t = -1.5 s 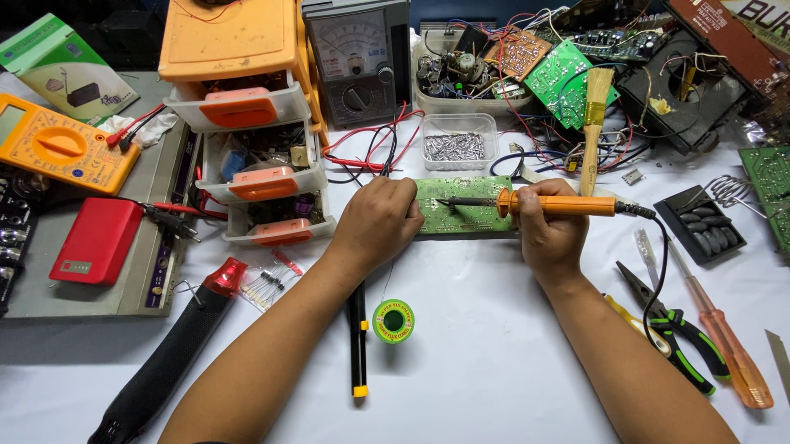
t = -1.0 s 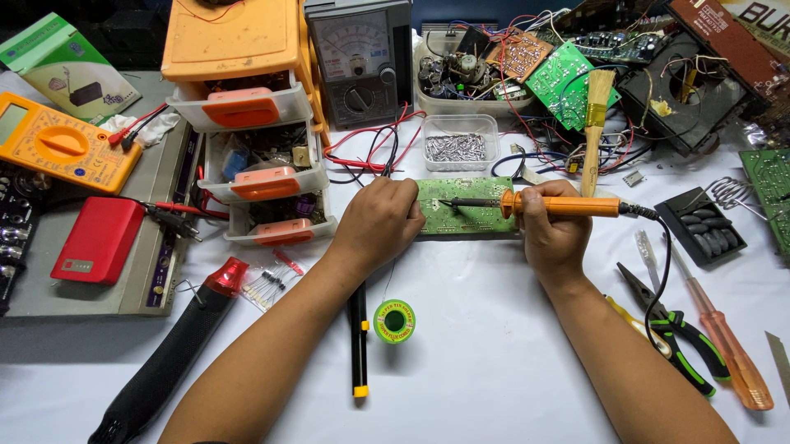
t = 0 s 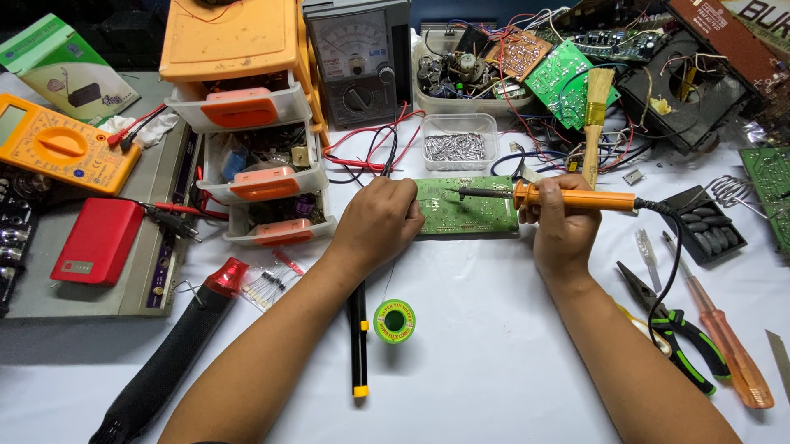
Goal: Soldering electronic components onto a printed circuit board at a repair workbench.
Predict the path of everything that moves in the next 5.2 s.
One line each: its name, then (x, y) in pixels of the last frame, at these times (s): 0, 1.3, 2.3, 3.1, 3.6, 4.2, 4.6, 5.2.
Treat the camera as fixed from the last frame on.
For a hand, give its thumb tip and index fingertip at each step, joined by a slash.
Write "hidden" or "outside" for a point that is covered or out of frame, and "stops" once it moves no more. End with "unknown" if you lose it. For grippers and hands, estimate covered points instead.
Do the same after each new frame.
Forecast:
orange soldering iron: (559, 197) (550, 202) (546, 204) (540, 205) (539, 206) (539, 207) stops
right hand: (552, 180)/(539, 188) (538, 185)/(527, 191) (533, 186)/(522, 193) (526, 189)/(517, 195) (524, 190)/(516, 196) (524, 191)/(515, 196) (526, 194)/(516, 197) (519, 198)/(514, 201)

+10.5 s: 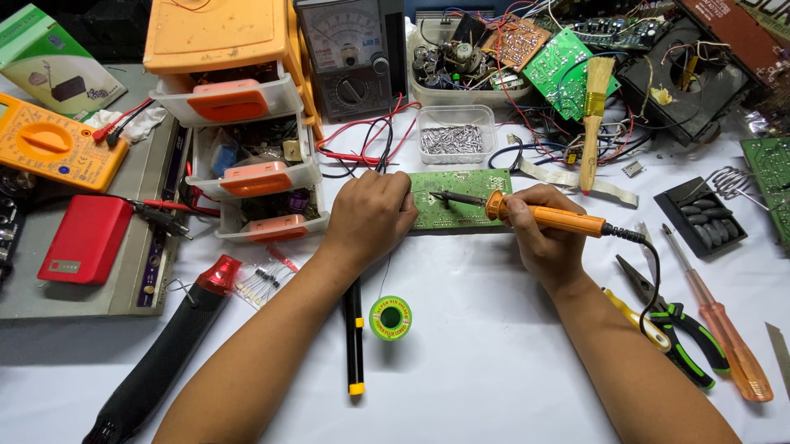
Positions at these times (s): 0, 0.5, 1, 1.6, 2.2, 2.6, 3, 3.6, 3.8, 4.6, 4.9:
orange soldering iron: (531, 215) (531, 214) (530, 213) (532, 212) (533, 212) (551, 203) (539, 205) stops
right hand: (518, 199)/(512, 202) (519, 199)/(514, 200) (517, 199)/(512, 200) (521, 198)/(515, 202) (523, 197)/(516, 199) (541, 184)/(527, 192) (526, 190)/(515, 193) stops

